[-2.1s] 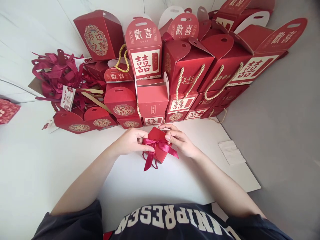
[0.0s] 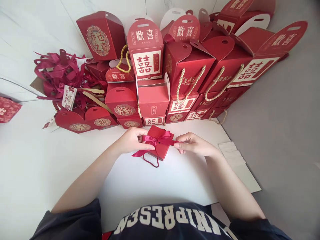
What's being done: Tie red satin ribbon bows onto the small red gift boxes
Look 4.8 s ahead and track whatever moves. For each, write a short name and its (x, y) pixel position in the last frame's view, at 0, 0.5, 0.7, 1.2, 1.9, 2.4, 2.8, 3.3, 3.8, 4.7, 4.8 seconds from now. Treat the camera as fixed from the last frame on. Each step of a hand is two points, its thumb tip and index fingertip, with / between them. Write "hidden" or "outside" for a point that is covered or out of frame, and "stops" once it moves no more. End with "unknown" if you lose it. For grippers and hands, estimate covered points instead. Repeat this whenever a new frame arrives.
small red gift box with dark red cord handle: (159, 143) (159, 144) (160, 144) (158, 144) (159, 146) (159, 145) (159, 143) (159, 142) (159, 142) (157, 136) (157, 136)
left hand: (155, 149)/(145, 145) (155, 149)/(148, 145) (154, 149)/(142, 143) (146, 151)/(138, 154) (147, 154)/(144, 158) (147, 153)/(148, 156) (149, 145)/(148, 152) (143, 145)/(143, 141) (142, 142)/(141, 143) (151, 129)/(143, 136) (151, 129)/(142, 136)
right hand: (174, 146)/(182, 154) (180, 148)/(187, 157) (184, 145)/(185, 150) (167, 136)/(169, 140) (170, 138)/(174, 145) (169, 135)/(173, 143) (169, 136)/(173, 141) (169, 135)/(171, 142) (168, 136)/(171, 141) (145, 161)/(143, 156) (140, 157)/(137, 151)

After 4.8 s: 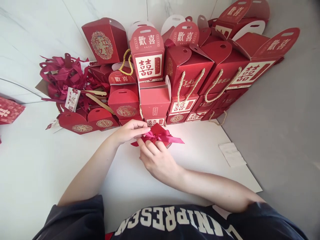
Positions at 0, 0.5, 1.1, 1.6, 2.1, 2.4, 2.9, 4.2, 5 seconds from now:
small red gift box with dark red cord handle: (158, 136) (155, 140) (157, 142) (155, 141) (155, 142) (155, 143) (157, 146) stops
red satin ribbon bow: (157, 137) (157, 136) (160, 140) (157, 134) (158, 137) (155, 141) (155, 145) stops
left hand: (152, 130)/(144, 136) (157, 137)/(140, 134) (157, 139)/(139, 139) (154, 135)/(137, 141) (153, 138)/(134, 138) (153, 139)/(134, 137) (158, 148)/(138, 143) (154, 153)/(134, 146) (149, 141)/(140, 150)
right hand: (142, 158)/(139, 151) (163, 156)/(153, 158) (176, 139)/(177, 144) (179, 127)/(175, 140) (173, 134)/(177, 139) (172, 154)/(178, 164) (178, 156)/(173, 156) (164, 140)/(167, 148) (170, 147)/(177, 161)

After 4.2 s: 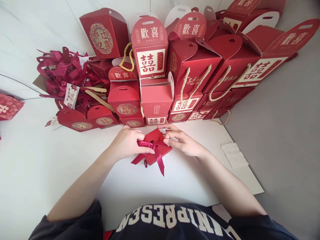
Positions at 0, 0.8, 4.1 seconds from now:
small red gift box with dark red cord handle: (157, 146) (155, 146) outside
red satin ribbon bow: (154, 146) (155, 144) outside
left hand: (154, 152)/(134, 145) (150, 140)/(140, 149) (45, 128)/(23, 115)
right hand: (165, 140)/(168, 147) (171, 147)/(178, 161) (167, 160)/(166, 162)

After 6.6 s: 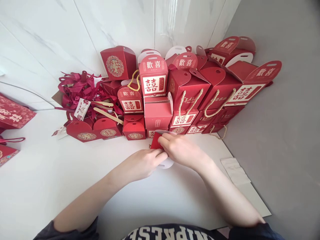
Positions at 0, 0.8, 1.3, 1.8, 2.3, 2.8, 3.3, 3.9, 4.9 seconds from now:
long red satin ribbon: hidden hidden hidden hidden (106, 83) (155, 155) (164, 145) (180, 142) (178, 140)
left hand: (154, 161)/(163, 162) (158, 158)/(161, 151) (140, 129)/(140, 127) (112, 101)/(112, 98) (55, 66)/(87, 64) (164, 162)/(164, 160) (155, 155)/(151, 160) (155, 157)/(164, 147) (163, 145)/(163, 154)
right hand: (166, 144)/(166, 149) (175, 133)/(171, 136) (165, 146)/(161, 141) (167, 145)/(166, 145) (167, 141)/(165, 143) (164, 146)/(151, 137) (181, 137)/(177, 131) (221, 117)/(217, 117) (215, 126)/(211, 126)

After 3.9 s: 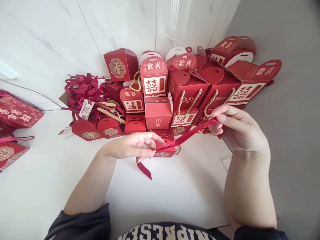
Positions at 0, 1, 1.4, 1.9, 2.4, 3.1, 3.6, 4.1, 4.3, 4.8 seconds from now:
long red satin ribbon: (179, 140) (177, 139) (200, 147) (219, 138) (246, 156) (190, 155) (190, 156) (183, 150) (178, 149) (172, 144)
left hand: (155, 154)/(164, 145) (162, 143)/(163, 152) (160, 172)/(160, 175) (155, 191)/(160, 189) (161, 146)/(157, 141) (164, 145)/(160, 147) (160, 151)/(165, 146) (164, 138)/(160, 141) (160, 134)/(159, 135) (155, 136)/(156, 134)
right hand: (218, 116)/(215, 115) (213, 125)/(209, 125) (243, 137)/(244, 136) (267, 99)/(254, 112) (264, 109)/(257, 114) (174, 145)/(181, 159) (173, 147)/(180, 160) (170, 136)/(172, 141) (167, 138)/(164, 139) (170, 138)/(164, 141)

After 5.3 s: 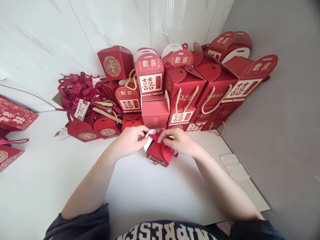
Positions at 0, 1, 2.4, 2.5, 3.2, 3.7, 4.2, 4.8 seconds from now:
long red satin ribbon: (167, 143) (155, 138) (154, 137) (154, 137) (153, 139) (168, 145) (172, 148) (168, 144)
left hand: (150, 140)/(153, 135) (148, 143)/(151, 139) (153, 134)/(151, 141) (153, 133)/(150, 140) (139, 130)/(135, 137) (142, 133)/(142, 132) (159, 142)/(149, 148) (140, 142)/(134, 147)
right hand: (165, 140)/(159, 144) (164, 142)/(157, 147) (162, 144)/(156, 146) (163, 143)/(156, 146) (164, 142)/(157, 142) (179, 141)/(185, 148) (176, 145)/(179, 162) (184, 143)/(186, 150)

